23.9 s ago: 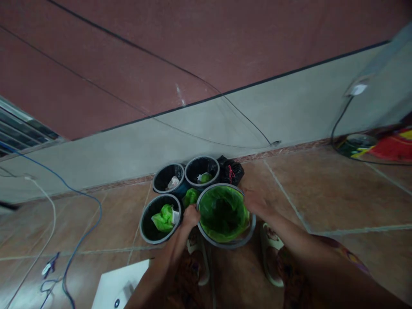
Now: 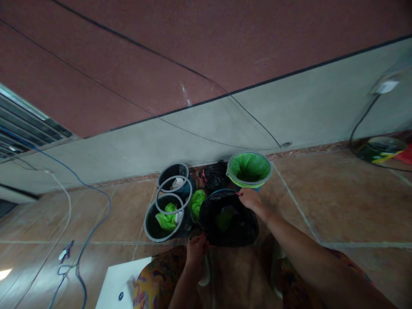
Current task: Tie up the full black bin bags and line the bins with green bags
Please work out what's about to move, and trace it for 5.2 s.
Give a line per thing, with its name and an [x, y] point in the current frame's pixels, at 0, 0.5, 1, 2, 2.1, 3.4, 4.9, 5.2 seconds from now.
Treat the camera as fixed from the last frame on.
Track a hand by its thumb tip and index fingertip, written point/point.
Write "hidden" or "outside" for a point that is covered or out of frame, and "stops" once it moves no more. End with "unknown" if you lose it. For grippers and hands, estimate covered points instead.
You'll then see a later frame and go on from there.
black bin bag with red drawstring: [229, 221] [227, 217] [228, 218] [225, 217] [225, 217] [222, 215] [226, 219] [225, 217]
left hand: [208, 235]/[206, 241] [205, 233]/[205, 235] [207, 224]/[206, 225] [206, 200]/[207, 194] [209, 199]/[209, 193] unknown
right hand: [241, 197]/[238, 198] [236, 185]/[235, 188] [230, 185]/[231, 189] [226, 188]/[227, 191] [223, 191]/[225, 194] [213, 195]/[215, 200] [218, 183]/[215, 182] [220, 195]/[222, 189]

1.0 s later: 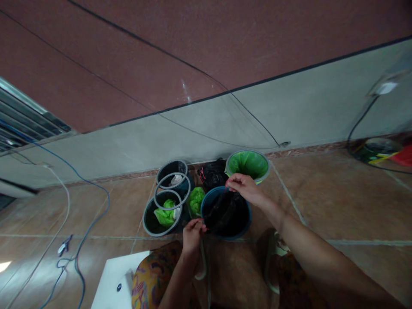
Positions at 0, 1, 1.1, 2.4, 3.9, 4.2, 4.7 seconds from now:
left hand: [204, 218]/[203, 220] [204, 195]/[205, 190] [206, 194]/[207, 189] unknown
right hand: [227, 181]/[228, 185] [223, 184]/[224, 187] [221, 187]/[222, 190] [211, 191]/[212, 195] [216, 179]/[213, 178] [218, 191]/[220, 185] [221, 201]/[227, 209]

